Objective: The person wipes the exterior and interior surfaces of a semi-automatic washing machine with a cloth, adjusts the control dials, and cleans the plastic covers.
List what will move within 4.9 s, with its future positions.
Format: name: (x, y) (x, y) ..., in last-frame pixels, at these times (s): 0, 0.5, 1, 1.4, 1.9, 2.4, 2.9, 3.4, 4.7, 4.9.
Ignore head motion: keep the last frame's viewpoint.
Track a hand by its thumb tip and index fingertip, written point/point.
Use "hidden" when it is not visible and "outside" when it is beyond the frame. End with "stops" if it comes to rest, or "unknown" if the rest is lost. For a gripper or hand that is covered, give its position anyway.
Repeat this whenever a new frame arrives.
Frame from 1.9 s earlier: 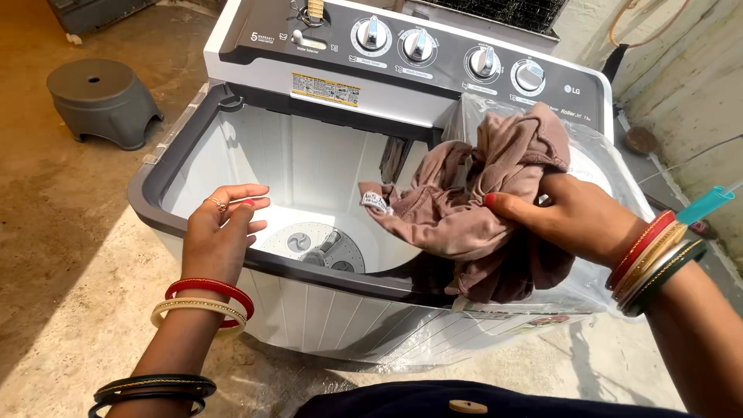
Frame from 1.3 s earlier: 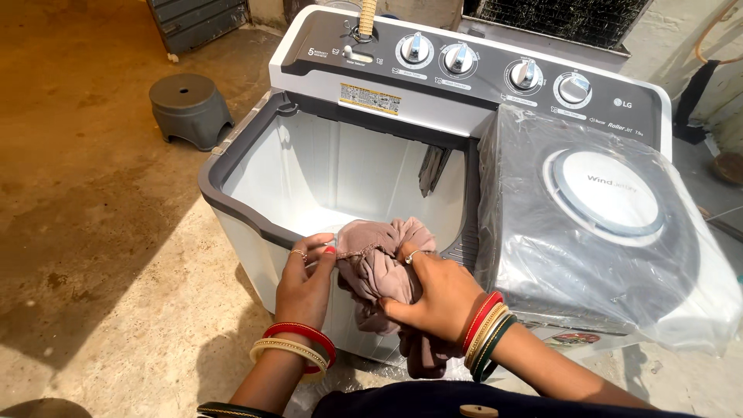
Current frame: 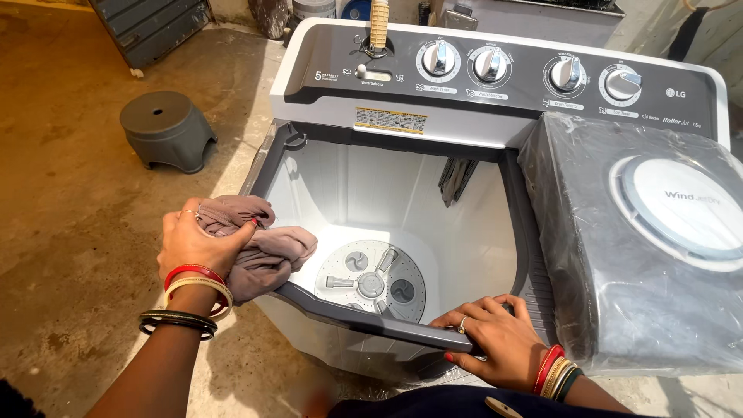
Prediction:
dusty pink cloth: (255, 244) (251, 252) (398, 341) (234, 233) (256, 206) (362, 233) (400, 156) (356, 161) (324, 199) (349, 284)
left hand: (251, 227)/(208, 206) (255, 241)/(187, 231) (397, 337)/(359, 308) (190, 172)/(143, 157) (257, 176)/(228, 154) (358, 193)/(358, 171) (267, 154)/(251, 155) (263, 139)/(254, 150) (263, 146)/(251, 154) (265, 150)/(253, 158)
right hand: (450, 357)/(432, 323) (450, 350)/(438, 316) (470, 358)/(459, 319) (441, 349)/(434, 317) (421, 350)/(417, 317) (372, 211)/(361, 217) (412, 139)/(401, 138) (351, 148)/(347, 151) (325, 237)/(302, 223) (349, 258)/(328, 264)

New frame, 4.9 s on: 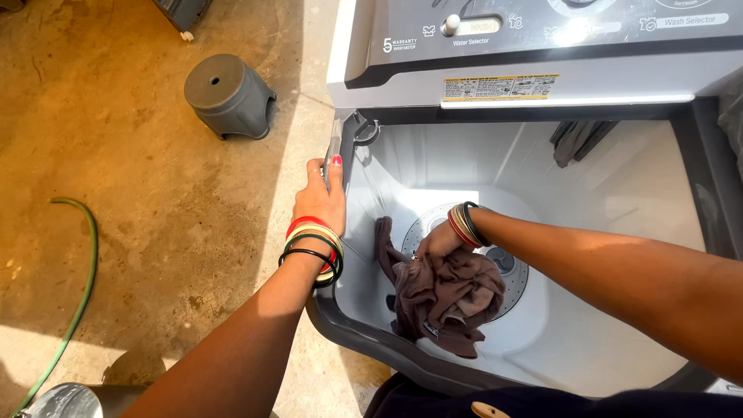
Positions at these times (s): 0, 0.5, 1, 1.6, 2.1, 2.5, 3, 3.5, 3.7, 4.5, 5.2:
dusty pink cloth: (443, 293) (512, 197) (432, 215) (401, 284) (499, 271) (499, 233) (501, 223) (461, 296) (486, 185) (445, 170) (447, 228)
left hand: (336, 162)/(323, 165) (339, 155)/(329, 161) (340, 153)/(333, 162) (343, 165)/(332, 167) (351, 170)/(334, 167) (354, 187)/(339, 178) (365, 178)/(356, 177) (358, 184)/(351, 183) (365, 178)/(357, 179) (366, 180)/(361, 181) (370, 186)/(355, 185)
right hand: (443, 265)/(417, 265) (543, 180)/(547, 161) (482, 187)/(460, 160) (424, 288)/(392, 273) (531, 217)/(530, 214) (499, 256)/(494, 238) (486, 248)/(493, 221) (466, 283)/(464, 277) (504, 155)/(520, 149) (484, 153)/(483, 153) (454, 287)/(445, 267)

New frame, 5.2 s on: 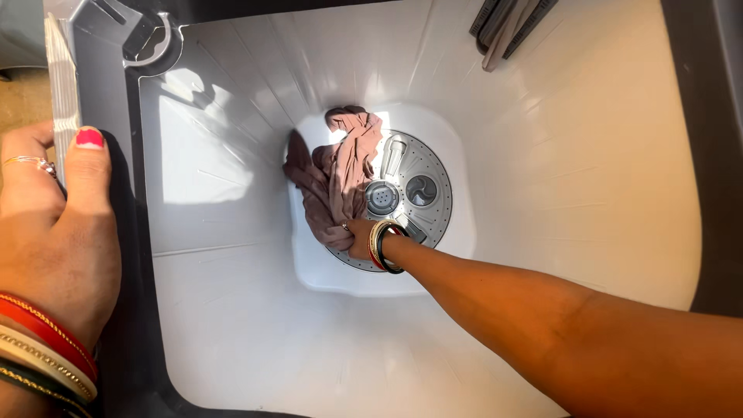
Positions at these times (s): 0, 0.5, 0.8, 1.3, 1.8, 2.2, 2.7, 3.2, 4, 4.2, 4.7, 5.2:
dusty pink cloth: (337, 176) (336, 276) (288, 372) (291, 395) (596, 374) (313, 392) (83, 278) (158, 291) (554, 410) (515, 413) (232, 326) (520, 341)
left hand: (83, 142)/(71, 143) (91, 201)/(89, 146) (251, 371)/(314, 274) outside/(305, 370) (577, 408)/(561, 321) outside/(275, 351) outside/(58, 162) (143, 375)/(169, 287) outside/(561, 349) outside/(527, 365) (273, 352)/(251, 330) (562, 374)/(502, 322)
right hand: (354, 251)/(342, 226) (356, 316)/(349, 300) (285, 397)/(274, 339) outside outside (498, 393)/(494, 354) (496, 387)/(452, 354) (501, 391)/(453, 357) outside outside/(562, 412) outside outside/(631, 412)

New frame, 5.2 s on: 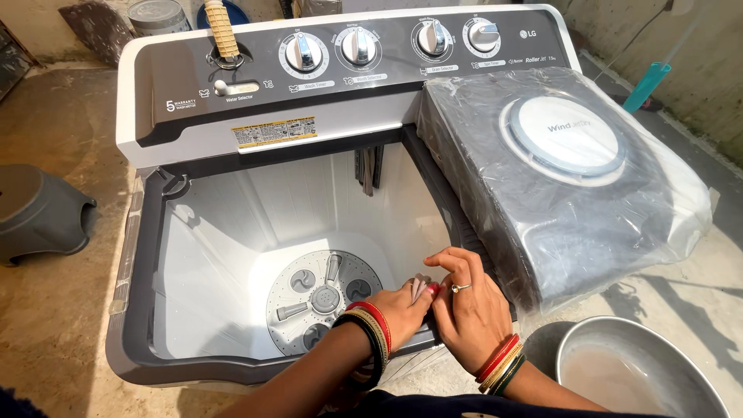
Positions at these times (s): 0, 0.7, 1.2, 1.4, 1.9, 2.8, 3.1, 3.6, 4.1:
dusty pink cloth: (420, 290) (272, 339) (369, 267) (424, 266) (411, 294) (490, 283) (386, 349) (329, 374) (287, 353)
left hand: (434, 286)/(416, 294) (276, 347)/(261, 352) (317, 191)/(372, 235) (271, 205)/(282, 191) (197, 245)/(193, 221) (151, 243)/(167, 214) (150, 239)/(137, 206) (155, 233)/(138, 201) (145, 251)/(125, 203)
right hand: (444, 288)/(436, 260) (437, 295)/(418, 296) (394, 283)/(393, 247) (489, 242)/(521, 210) (447, 299)/(460, 264) (587, 212)/(556, 207) (429, 317)/(436, 289) (368, 342)/(381, 313) (312, 342)/(335, 314)

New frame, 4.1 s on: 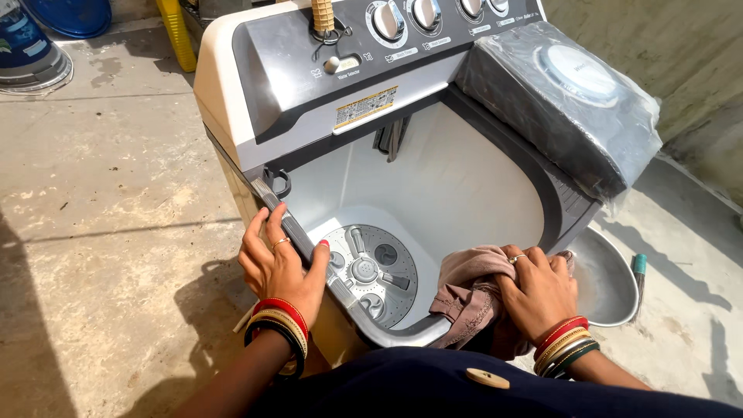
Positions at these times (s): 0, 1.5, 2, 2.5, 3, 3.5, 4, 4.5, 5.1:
dusty pink cloth: (474, 296) (460, 288) (379, 290) (371, 341) (355, 345) (299, 316) (265, 185) (223, 55) (263, 175)
left hand: (324, 249)/(279, 206) (349, 236)/(349, 237) (346, 235)/(350, 237) (353, 251)/(362, 249) (348, 260)/(356, 253) (277, 185)/(299, 168) (244, 231)/(247, 162) (178, 57)/outside (239, 174)/(242, 149)
right hand: (505, 276)/(505, 250) (491, 282)/(502, 253) (386, 287)/(400, 264) (383, 293)/(404, 267) (391, 348)/(413, 305) (301, 228)/(317, 198) (292, 149)/(314, 145) (273, 31)/outside (283, 182)/(302, 150)

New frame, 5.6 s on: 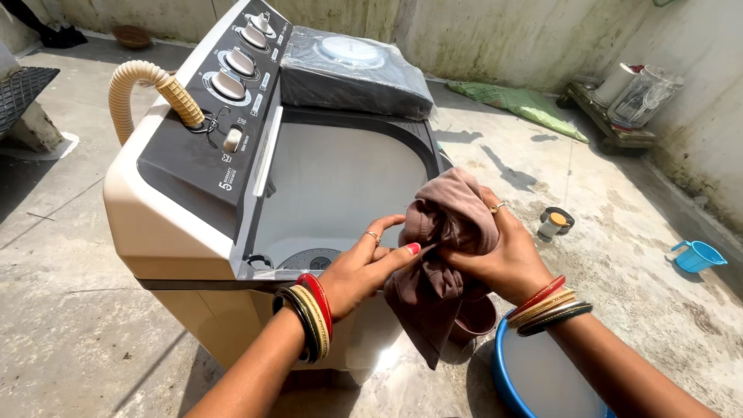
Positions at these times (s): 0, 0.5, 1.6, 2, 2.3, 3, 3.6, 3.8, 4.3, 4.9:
dusty pink cloth: (441, 250) (418, 203) (429, 202) (414, 154) (424, 177) (420, 259) (370, 277) (396, 283) (401, 222) (393, 199)
left hand: (407, 248)/(392, 217) (380, 255)/(358, 271) (369, 244)/(353, 256) (370, 244)/(352, 253) (373, 243)/(357, 256) (369, 259)/(368, 246) (327, 215)/(320, 201) (343, 234)/(337, 237) (334, 231)/(328, 241) (335, 232)/(330, 239)
right hand: (442, 254)/(464, 188) (411, 213)/(435, 168) (427, 199)/(442, 165) (410, 146)/(425, 117) (423, 174)/(434, 140) (419, 270)/(429, 215) (350, 291)/(361, 272) (412, 287)/(388, 281) (401, 230)/(375, 203) (389, 201)/(364, 178)

